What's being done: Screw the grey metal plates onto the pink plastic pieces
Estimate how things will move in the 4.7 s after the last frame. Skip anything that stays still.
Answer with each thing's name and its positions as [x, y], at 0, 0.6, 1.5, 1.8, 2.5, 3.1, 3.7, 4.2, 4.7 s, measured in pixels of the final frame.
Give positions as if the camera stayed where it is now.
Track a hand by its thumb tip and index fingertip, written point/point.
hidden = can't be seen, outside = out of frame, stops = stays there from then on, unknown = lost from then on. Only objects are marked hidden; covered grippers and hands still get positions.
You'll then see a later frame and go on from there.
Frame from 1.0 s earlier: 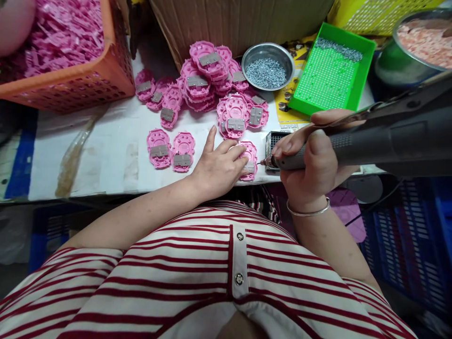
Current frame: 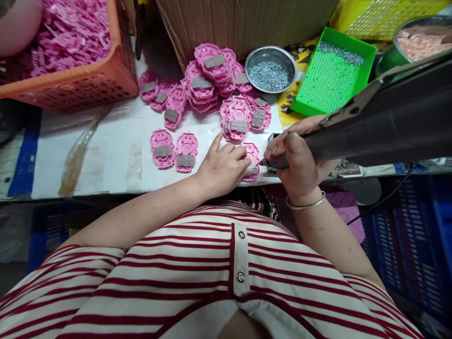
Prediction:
grey electric screwdriver: [353, 141] [427, 123] [435, 128] [424, 163] outside outside [375, 172] [363, 160] [368, 157]
left hand: [246, 169]/[248, 164] [254, 170]/[255, 162] [255, 172]/[255, 166] [258, 173]/[258, 155] [283, 167]/[285, 159] [284, 178]/[277, 168] [258, 178]/[258, 162] stops
right hand: [281, 140]/[288, 125] [379, 109]/[385, 94] [388, 112]/[395, 101] [416, 133]/[409, 120] outside unknown

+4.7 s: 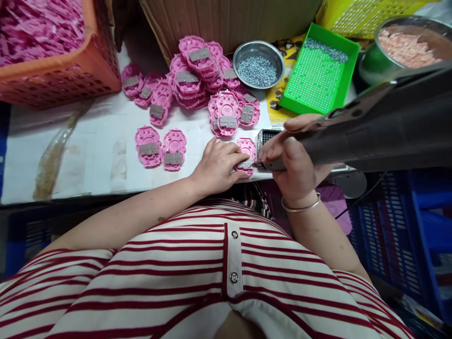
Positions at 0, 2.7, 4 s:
grey electric screwdriver: [350, 148] [374, 142] [375, 156]
left hand: [248, 172]/[248, 159] [249, 173]/[246, 158] [258, 170]/[261, 164]
right hand: [290, 143]/[294, 118] [309, 126]/[309, 104] [386, 131]/[379, 112]

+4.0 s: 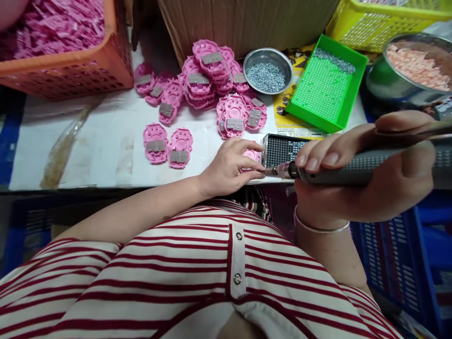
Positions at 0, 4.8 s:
grey electric screwdriver: [381, 166] outside
left hand: [262, 174]/[265, 168] [187, 80]/[190, 76]
right hand: [393, 142]/[388, 124] [421, 107]/[406, 126]

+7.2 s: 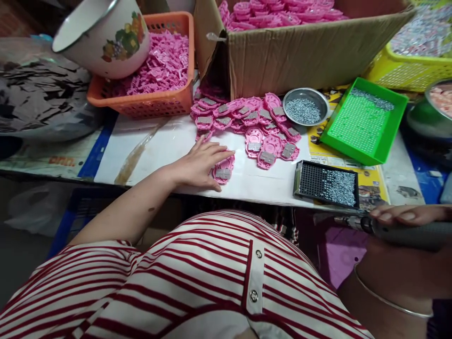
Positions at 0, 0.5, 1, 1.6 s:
pink plastic piece with grey plate: [223, 169] [238, 183] stops
small stack of pink plastic pieces: [268, 153] [268, 153] [280, 137] [247, 97]
left hand: [222, 187]/[234, 153] [261, 174]/[275, 149] [268, 152]/[280, 148] [235, 113]/[247, 104]

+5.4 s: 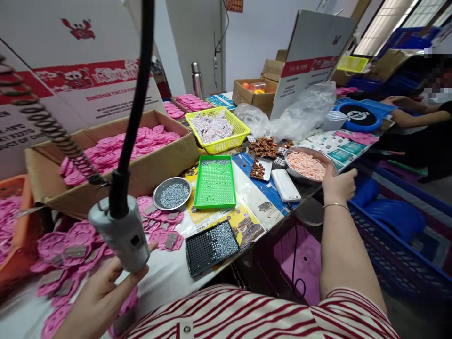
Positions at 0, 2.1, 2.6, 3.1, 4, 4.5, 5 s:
grey electric screwdriver: [124, 235] [127, 234] [116, 229] [112, 238] [136, 225] [140, 224] [164, 235]
steel bowl of peach parts: [308, 167] [249, 104] [233, 114] [220, 123] [283, 125] [320, 151] [313, 150]
yellow plastic basket: [217, 129] [217, 129] [217, 129] [217, 129] [282, 120] [322, 148] [313, 148]
left hand: [145, 263]/[147, 250] [148, 248]/[150, 243] [148, 237]/[151, 230] [150, 240]/[153, 233] [154, 252]/[157, 237] [157, 249]/[160, 238] [166, 249]/[171, 241]
right hand: [326, 165]/[345, 164] [265, 104]/[264, 107] unknown

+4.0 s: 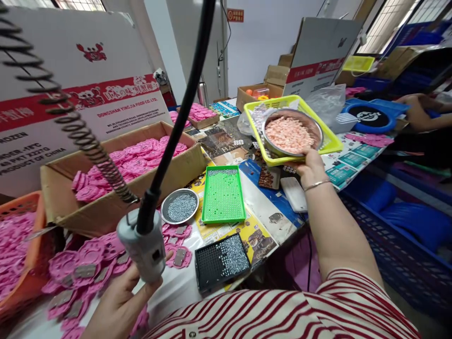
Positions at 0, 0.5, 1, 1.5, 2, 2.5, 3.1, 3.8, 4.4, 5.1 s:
grey electric screwdriver: [143, 245] [148, 245] [169, 257] [195, 242] [188, 238] [186, 240] [190, 237] [191, 235] [198, 228] [215, 243]
steel bowl of peach parts: [291, 135] [331, 159] [326, 160] [287, 155] [287, 155] [287, 155] [287, 155] [287, 155] hidden hidden
yellow plastic basket: [290, 130] [334, 156] [325, 158] [273, 152] [273, 152] [273, 152] [273, 152] [273, 152] [273, 152] hidden
cardboard box of pink pieces: [127, 171] [127, 171] [127, 171] [129, 164] [126, 164] [142, 161] [152, 160] [166, 157] [169, 154] [175, 149]
left hand: [162, 275]/[164, 256] [165, 272]/[168, 257] [175, 272]/[179, 261] [178, 264]/[186, 253] [166, 262]/[174, 252] [167, 261]/[175, 252] [168, 260]/[175, 253] [166, 258]/[176, 251] [173, 261]/[179, 248] [13, 265]/[12, 256]
right hand: [307, 142]/[302, 145] [339, 166]/[334, 168] [340, 165]/[339, 165] [177, 160]/[174, 152] [183, 158]/[186, 148] [194, 153]/[197, 143] [204, 152]/[207, 142] [218, 151]/[221, 142] [221, 149]/[223, 144] [218, 149]/[220, 141]

